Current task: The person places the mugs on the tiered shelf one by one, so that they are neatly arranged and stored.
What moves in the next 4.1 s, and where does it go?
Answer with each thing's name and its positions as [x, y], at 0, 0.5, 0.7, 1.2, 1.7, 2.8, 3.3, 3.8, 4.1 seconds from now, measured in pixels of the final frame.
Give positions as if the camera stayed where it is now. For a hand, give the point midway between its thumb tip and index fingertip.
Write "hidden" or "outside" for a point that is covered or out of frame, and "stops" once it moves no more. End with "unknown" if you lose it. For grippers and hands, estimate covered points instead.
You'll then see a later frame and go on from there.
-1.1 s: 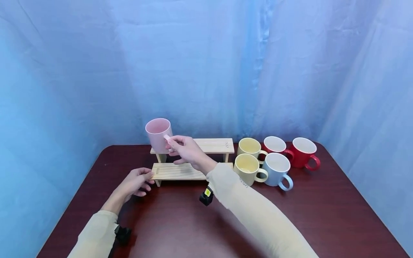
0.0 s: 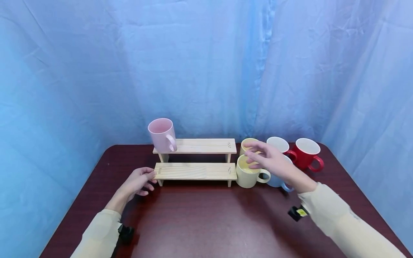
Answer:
light blue mug: [277, 180] [277, 180] [277, 180] [280, 171] [279, 170] [279, 170] [283, 166] [282, 155] [273, 148]
right hand: [248, 150] [295, 168] [296, 174] [290, 181] [290, 182] [290, 182] [296, 180] [298, 171] [290, 165]

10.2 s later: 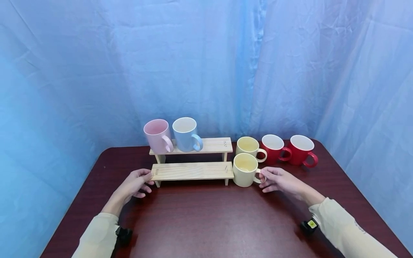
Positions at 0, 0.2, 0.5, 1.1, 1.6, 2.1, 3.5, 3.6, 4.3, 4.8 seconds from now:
yellow mug: [245, 170] [245, 170] [246, 170] [246, 157] [244, 140] [229, 130] [215, 132] stops
right hand: [263, 175] [263, 176] [263, 176] [265, 166] [263, 149] [246, 138] [229, 137] [229, 137] [258, 142] [264, 157]

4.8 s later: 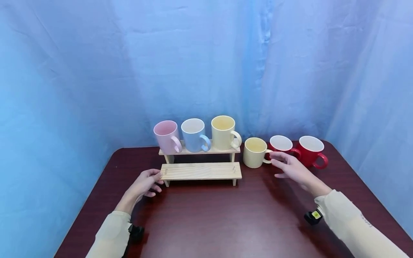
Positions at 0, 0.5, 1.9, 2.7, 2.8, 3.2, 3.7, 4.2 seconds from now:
yellow mug: [254, 153] [254, 153] [250, 154] [249, 157] [249, 157] [249, 157] [256, 152] [239, 157]
right hand: [272, 157] [269, 162] [266, 159] [259, 163] [259, 163] [261, 164] [274, 163] [275, 172]

